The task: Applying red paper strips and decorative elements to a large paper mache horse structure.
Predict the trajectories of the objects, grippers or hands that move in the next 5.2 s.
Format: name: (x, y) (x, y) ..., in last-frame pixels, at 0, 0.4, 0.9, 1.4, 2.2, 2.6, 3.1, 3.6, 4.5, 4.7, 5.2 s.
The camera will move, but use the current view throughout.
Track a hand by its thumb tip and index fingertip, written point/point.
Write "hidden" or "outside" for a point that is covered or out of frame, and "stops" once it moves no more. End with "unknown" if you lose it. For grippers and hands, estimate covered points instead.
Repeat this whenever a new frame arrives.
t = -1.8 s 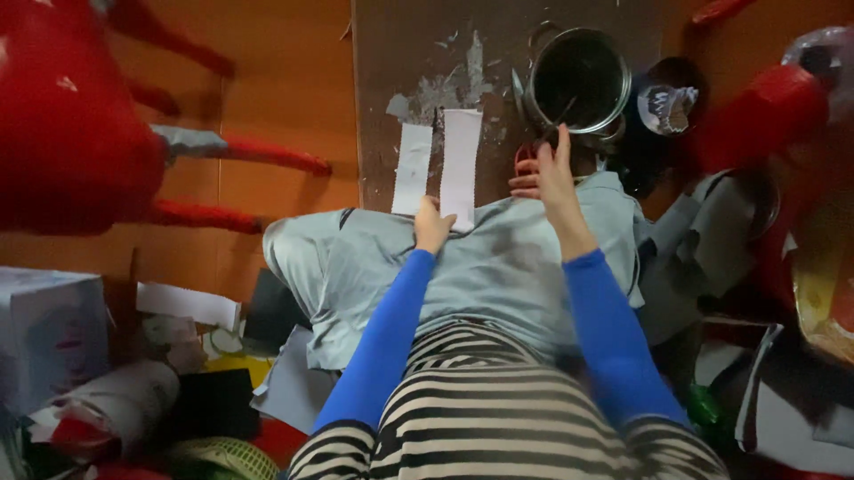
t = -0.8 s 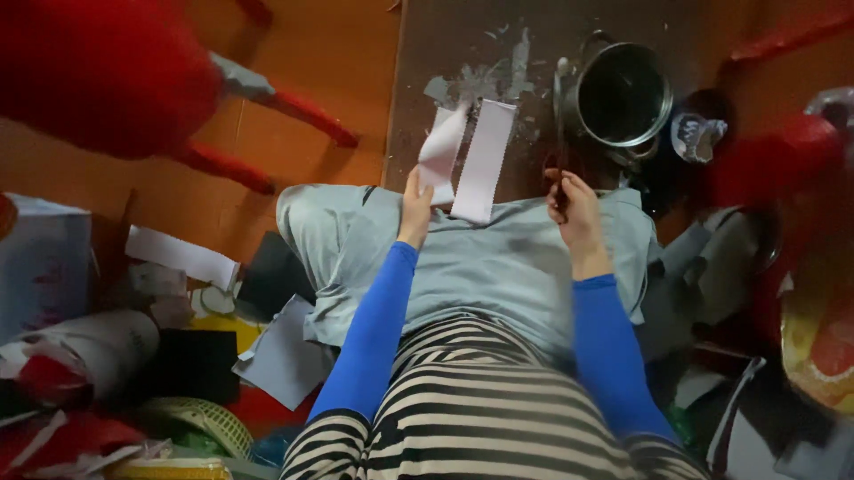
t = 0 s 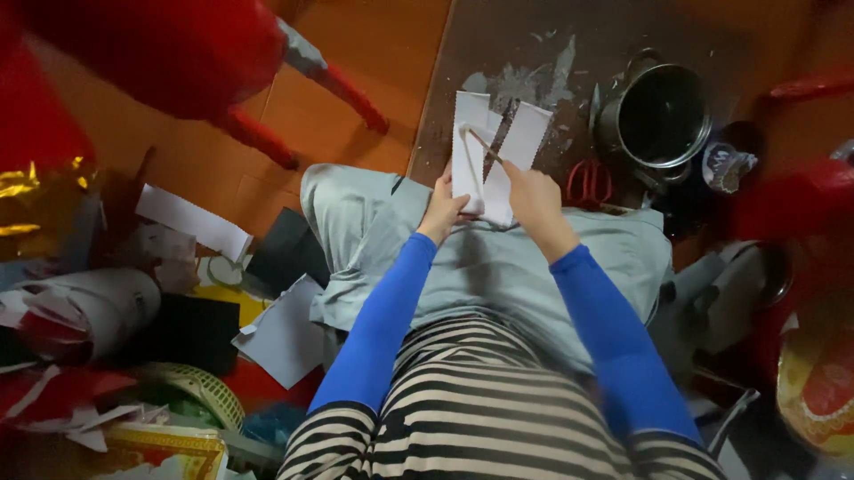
thin glue brush: (488, 151) (485, 180) (501, 246) (486, 134) (609, 138) hidden hidden hidden hidden hidden hidden
red paper strip with white back: (468, 151) (466, 156) (472, 156) (473, 154) (485, 162) (481, 172) (375, 222) (182, 143) (135, 72) (137, 62) hidden
left hand: (469, 197)/(462, 167) (463, 191)/(464, 174) (461, 189)/(465, 183) (467, 187)/(471, 180) (481, 188)/(493, 181) (468, 174)/(480, 175) (375, 211)/(396, 181) outside/(15, 233) outside outside outside
right hand: (515, 179)/(506, 166) (511, 216)/(504, 198) (522, 276)/(517, 269) (502, 175)/(495, 151) (620, 152)/(622, 146) (573, 193)/(565, 175) (404, 263)/(389, 255) (374, 45)/(377, 91) outside (189, 3)/outside (175, 12)/(132, 6)

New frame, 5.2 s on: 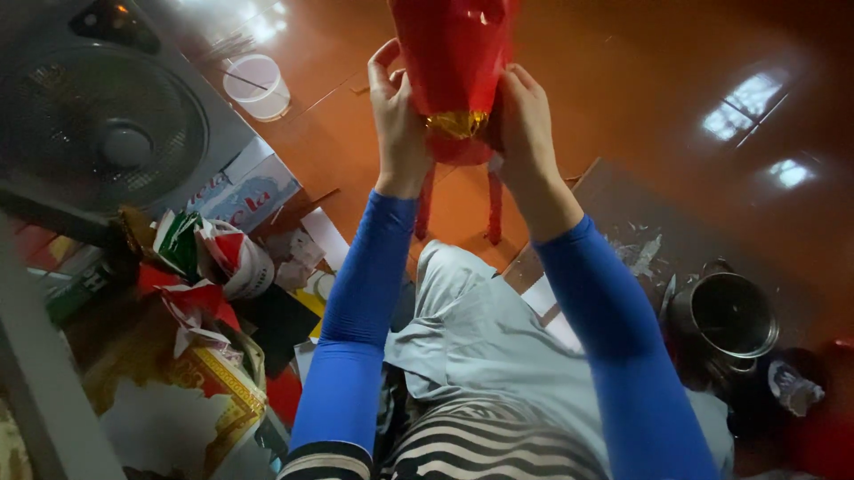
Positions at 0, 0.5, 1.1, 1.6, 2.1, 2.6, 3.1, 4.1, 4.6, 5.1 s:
left hand: (413, 60)/(402, 37) (426, 75)/(416, 52) (412, 86)/(418, 59) (422, 65)/(442, 34) (386, 55)/(410, 21) (372, 53)/(410, 24) (388, 54)/(441, 33) (457, 182)/(466, 131) (460, 180)/(479, 126) (440, 179)/(455, 154)
right hand: (498, 66)/(480, 60) (470, 72)/(460, 63) (515, 87)/(508, 56) (490, 99)/(535, 27) (468, 110)/(538, 30) (476, 144)/(534, 60) (474, 153)/(547, 59) (484, 142)/(473, 91) (470, 164)/(475, 95) (513, 144)/(543, 84)

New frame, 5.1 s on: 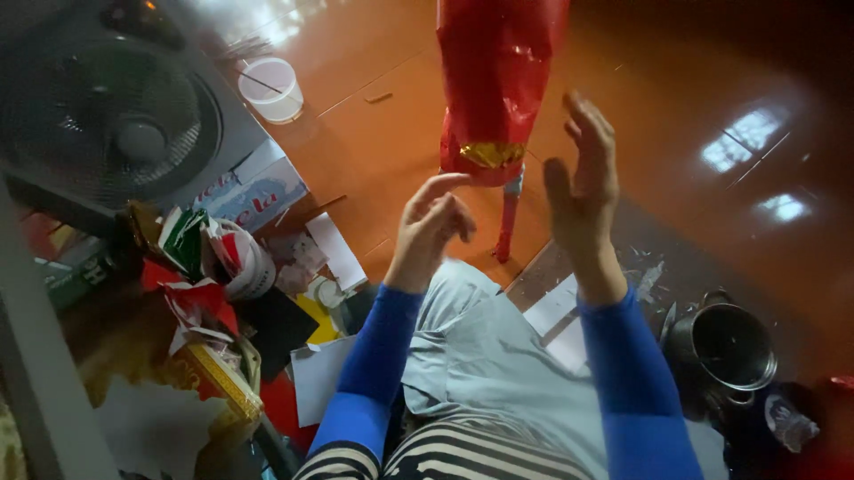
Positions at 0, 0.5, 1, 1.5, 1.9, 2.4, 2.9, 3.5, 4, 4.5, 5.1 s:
red paper mache horse: (494, 93) (494, 93) (494, 93) (494, 93) (494, 93) (494, 93) (494, 93) (463, 135) (631, 217) (652, 269) (653, 270)
left hand: (449, 197)/(465, 174) (403, 163)/(434, 133) (403, 158)/(462, 135) (455, 130)/(393, 71) (521, 135)/(454, 59) (515, 141)/(459, 61) (421, 210)/(422, 201) (489, 177)/(480, 172) (522, 218)/(529, 218) (538, 264)/(544, 245) (547, 264)/(546, 218)
right hand: (526, 170)/(561, 116) (508, 182)/(501, 178) (454, 212)/(461, 164) (530, 163)/(540, 129) (576, 78)/(595, 32) (564, 59)/(583, 18) (578, 275)/(573, 255) (620, 409)/(608, 396) (612, 385)/(622, 370) (612, 344)/(611, 341) (616, 355)/(624, 342)

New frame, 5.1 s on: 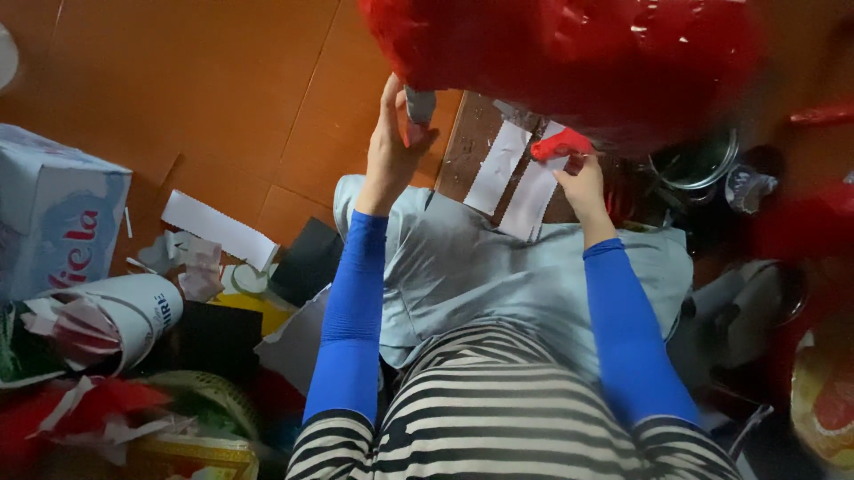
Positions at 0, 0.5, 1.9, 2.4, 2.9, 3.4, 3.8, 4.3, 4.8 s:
red paper mache horse: (560, 56) (531, 42) (499, 39) stops
white paper sheet: (291, 347) (291, 347) (291, 347) (297, 369) (301, 368) (318, 366) (240, 340) (399, 305) (388, 316)
left hand: (433, 132)/(396, 76) (410, 144)/(401, 123) (398, 155)/(356, 125) (290, 341)/(282, 336) (305, 319)/(307, 320) (323, 323)/(323, 318) (229, 319)/(215, 310) (354, 286)/(349, 274) (342, 292)/(328, 271)
right hand: (554, 170)/(558, 152) (577, 36)/(583, 12) (587, 136)/(580, 120) (531, 187)/(541, 156) (521, 206)/(515, 194) (507, 206)/(500, 196) (474, 219)/(477, 219) (420, 234)/(411, 216) (388, 294)/(380, 249)

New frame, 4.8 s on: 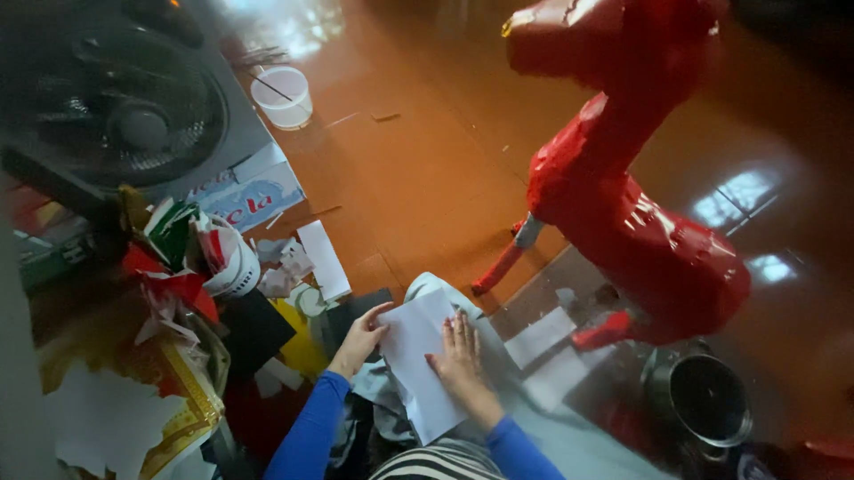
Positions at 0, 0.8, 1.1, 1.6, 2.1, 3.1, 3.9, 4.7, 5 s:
red paper mache horse: (634, 240) (634, 240) (634, 240) (634, 240) (634, 240) (634, 240) (634, 240) (605, 273) (627, 250)
white paper sheet: (424, 363) (430, 360) (434, 312) (423, 303) (333, 316) (334, 366) stops
torn white paper piece: hidden hidden hidden hidden (566, 369) (501, 394) (505, 391) (482, 297) (487, 274)
left hand: (389, 328)/(393, 306) (388, 322)/(394, 319) (386, 305)/(396, 296) (369, 294)/(373, 282) (272, 308)/(279, 297) (483, 402)/(481, 388) (516, 367)/(530, 370) (497, 308)/(487, 274) (502, 283)/(500, 273)
right hand: (426, 354)/(448, 316) (394, 387)/(387, 367) (417, 367)/(411, 340) (435, 368)/(427, 350) (596, 373)/(582, 369) (611, 422)/(622, 416) (528, 365)/(538, 360) (565, 371)/(601, 368) (573, 352)/(576, 366)

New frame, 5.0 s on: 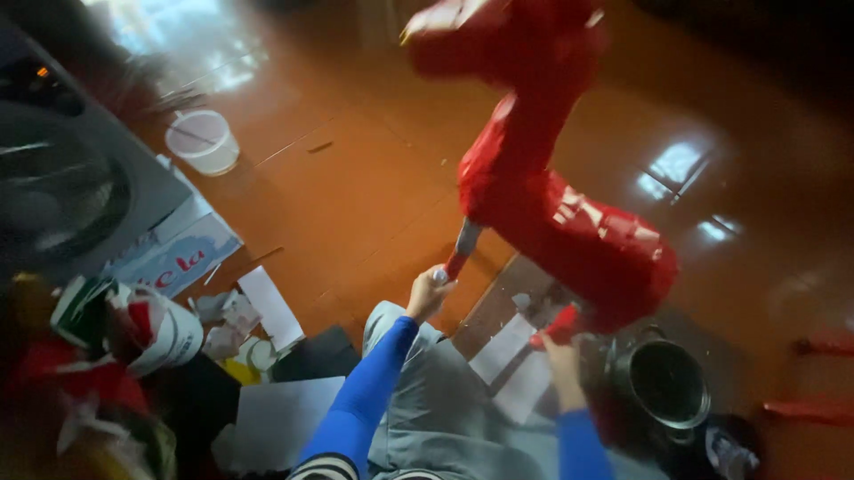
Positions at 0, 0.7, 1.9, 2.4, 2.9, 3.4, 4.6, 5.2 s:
red paper mache horse: (567, 227) (502, 212) (512, 245) (496, 234) (486, 238) (483, 233) (474, 242) (476, 237)
torn white paper piece: (439, 276) (425, 244) hidden hidden hidden hidden hidden hidden
left hand: (455, 282)/(452, 272) (441, 259)/(422, 244) (511, 306)/(517, 299) (512, 308)/(517, 301) (515, 313)/(517, 311) (517, 290)/(530, 267) (543, 262)/(547, 214) (533, 258)/(531, 234)
right hand: (540, 334)/(547, 346) (518, 304)/(513, 304) (590, 359)/(557, 339) (588, 361)/(560, 338) (588, 360)/(555, 340) (585, 363)/(552, 344) (612, 368)/(622, 367) (621, 353)/(613, 359)

